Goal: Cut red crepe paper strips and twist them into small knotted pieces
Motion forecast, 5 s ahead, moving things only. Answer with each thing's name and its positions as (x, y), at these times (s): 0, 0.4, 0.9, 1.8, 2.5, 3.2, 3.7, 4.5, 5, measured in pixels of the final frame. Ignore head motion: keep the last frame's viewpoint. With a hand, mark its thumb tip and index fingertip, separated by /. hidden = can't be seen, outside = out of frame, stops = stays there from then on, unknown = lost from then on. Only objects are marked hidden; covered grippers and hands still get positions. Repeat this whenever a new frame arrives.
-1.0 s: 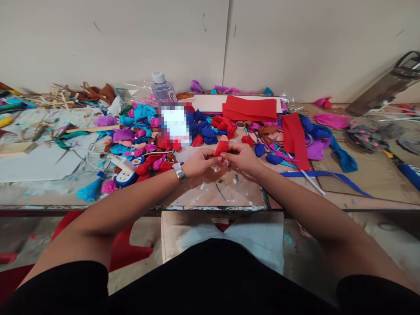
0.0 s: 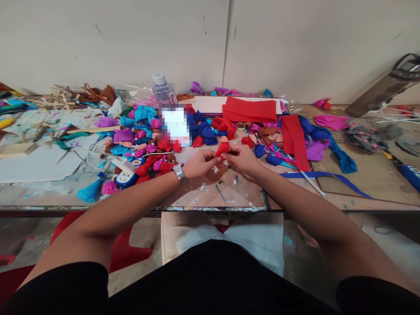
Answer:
left hand: (225, 159)/(222, 164) (225, 156)/(222, 163) (224, 153)/(220, 160) (223, 155)/(217, 157) (223, 155)/(217, 155) (221, 151)/(216, 151) (224, 156)/(217, 153) (221, 160)/(217, 148) (223, 158)/(220, 154)
right hand: (220, 155)/(219, 156) (219, 155)/(220, 157) (219, 155)/(220, 156) (219, 154)/(226, 159) (220, 153)/(224, 154) (223, 154)/(219, 153) (221, 154)/(224, 150) (222, 154)/(226, 141) (222, 153)/(227, 139)

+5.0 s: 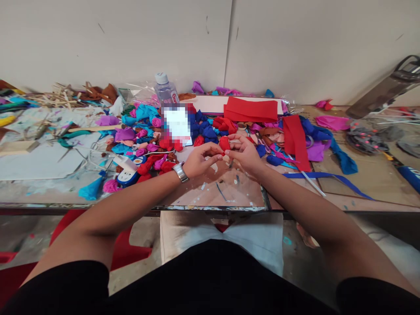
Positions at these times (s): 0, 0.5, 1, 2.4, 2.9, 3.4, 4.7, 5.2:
small twisted red crepe paper piece: (224, 144) (225, 145) (223, 146) (223, 146) (223, 147) (223, 148) (229, 152) (227, 155)
left hand: (225, 157)/(222, 154) (224, 156)/(222, 155) (223, 156)/(216, 149) (223, 156)/(216, 150) (223, 156)/(215, 150) (223, 158)/(214, 149) (223, 156)/(219, 156) (224, 156)/(220, 159)
right hand: (224, 152)/(228, 139) (223, 153)/(228, 139) (222, 154)/(227, 140) (222, 155)/(226, 140) (221, 155)/(224, 139) (220, 156)/(223, 139) (220, 155)/(222, 154) (221, 153)/(221, 153)

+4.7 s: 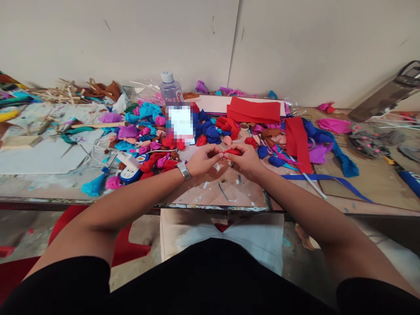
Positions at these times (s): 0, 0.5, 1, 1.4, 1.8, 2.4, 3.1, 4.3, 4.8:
small twisted red crepe paper piece: (232, 152) (229, 155) (229, 154) (227, 156) stops

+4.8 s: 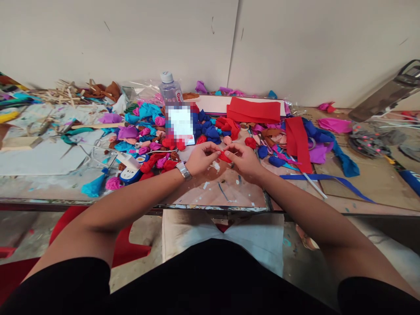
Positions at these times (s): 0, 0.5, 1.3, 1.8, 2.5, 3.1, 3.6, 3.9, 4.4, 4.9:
small twisted red crepe paper piece: (225, 157) (226, 159) (227, 156) (228, 150) (227, 150) (228, 148) (228, 146) (227, 147) (227, 147) (227, 151)

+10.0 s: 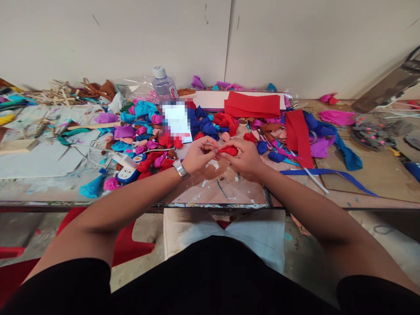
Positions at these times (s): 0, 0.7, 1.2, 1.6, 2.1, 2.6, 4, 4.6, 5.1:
small twisted red crepe paper piece: (230, 151) (230, 150) (230, 149) (231, 151) (230, 148) (229, 147) (218, 142) (218, 145) (218, 146)
left hand: (223, 151)/(217, 148) (223, 152)/(218, 148) (223, 154)/(218, 150) (221, 153)/(220, 151) (220, 153)/(219, 151) (223, 154)/(218, 150) (221, 149)/(216, 137) (224, 153)/(218, 142) (223, 153)/(218, 143)

